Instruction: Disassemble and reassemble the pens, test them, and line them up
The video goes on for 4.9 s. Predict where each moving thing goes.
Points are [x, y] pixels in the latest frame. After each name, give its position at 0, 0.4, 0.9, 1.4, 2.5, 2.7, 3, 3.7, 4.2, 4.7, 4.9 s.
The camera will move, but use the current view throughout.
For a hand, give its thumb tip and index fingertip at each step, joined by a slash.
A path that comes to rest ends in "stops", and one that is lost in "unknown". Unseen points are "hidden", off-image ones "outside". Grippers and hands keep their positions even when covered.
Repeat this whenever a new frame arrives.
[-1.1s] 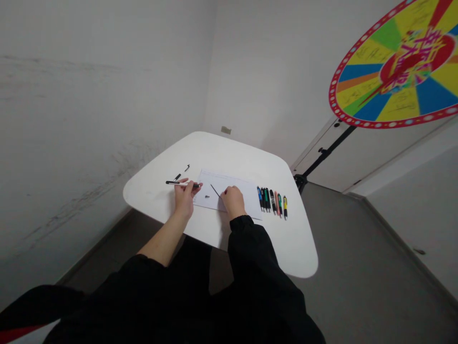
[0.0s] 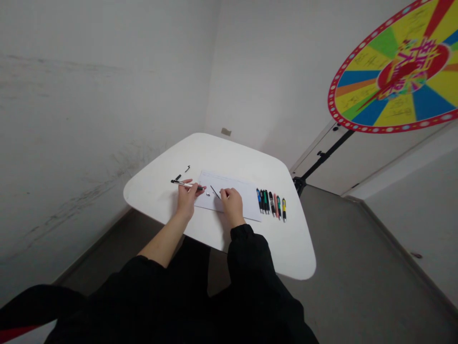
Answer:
white pen barrel with black clip: [186, 184] [204, 190] [209, 190] [209, 190] [193, 184] [192, 184] [192, 185] [193, 184] [193, 184] [196, 187] [197, 189]
black pen grip: [200, 188] [215, 200] hidden hidden [213, 195] [211, 194] [209, 193] [209, 194] [209, 194] [215, 194] [218, 197]
small metal pen tip cone: [208, 195] [210, 197] [213, 201] [216, 205] [218, 203] [222, 201] stops
left hand: [198, 182]/[190, 181] [214, 196]/[209, 187] [216, 199]/[214, 192] [216, 199]/[214, 191] [205, 187]/[200, 183] [203, 186]/[198, 182] [204, 186]/[199, 182] [205, 186]/[199, 183] [205, 186]/[200, 183] [209, 188]/[205, 190] [209, 189]/[207, 191]
right hand: [222, 190]/[219, 196] [223, 202]/[220, 204] [220, 207]/[217, 206] [215, 207]/[215, 206] [218, 206]/[216, 206] [222, 203]/[221, 203] [234, 197]/[232, 198] [232, 196]/[230, 196] [231, 197]/[231, 197] [213, 194]/[211, 193] [211, 197]/[209, 197]

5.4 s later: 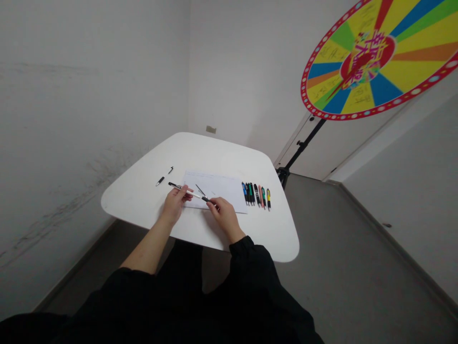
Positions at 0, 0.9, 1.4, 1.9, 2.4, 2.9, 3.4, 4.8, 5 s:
white pen barrel with black clip: [183, 190] [183, 190] [184, 190] [185, 190] [189, 191] [211, 190] [246, 194] [228, 193] [227, 193]
black pen grip: [205, 200] [221, 193] [223, 195] [224, 193] [220, 194] stops
left hand: [188, 185]/[190, 191] [188, 185]/[190, 191] [188, 185]/[190, 191] [188, 185]/[190, 191] [193, 186]/[193, 193] [198, 190]/[200, 198] [194, 186]/[196, 197] [193, 188]/[194, 195] [193, 188]/[193, 195]
right hand: [208, 203]/[207, 203] [223, 196]/[224, 198] [221, 197]/[225, 199] [223, 195]/[227, 199] [208, 200]/[206, 198] [218, 202]/[218, 206] [245, 201]/[245, 203] [231, 200]/[233, 201] [231, 200]/[233, 202]

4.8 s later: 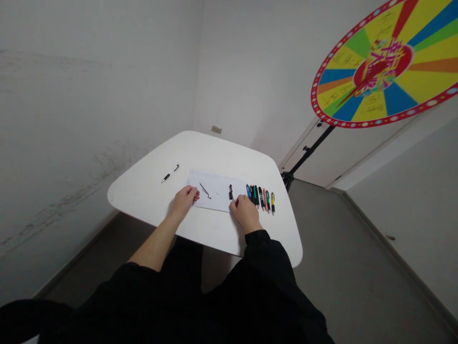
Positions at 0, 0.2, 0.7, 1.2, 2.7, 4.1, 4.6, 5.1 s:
white pen barrel with black clip: [232, 194] [231, 194] [227, 191] [217, 197] [206, 187] [212, 195] [210, 194] [205, 187]
black pen grip: [230, 196] [230, 196] [230, 196] [230, 196] [227, 195] [232, 196] [228, 194] [222, 184]
left hand: [198, 187]/[198, 194] [198, 187]/[198, 193] [197, 189]/[197, 191] [208, 198]/[207, 195] [198, 189]/[195, 187] [205, 196]/[202, 193] [205, 194]/[201, 192] [200, 189]/[196, 187]
right hand: [235, 202]/[237, 203] [234, 202]/[237, 203] [235, 198]/[234, 199] [228, 198]/[225, 199] [225, 200]/[222, 198] [233, 196]/[231, 193] [225, 196]/[225, 190] [220, 197]/[213, 191]

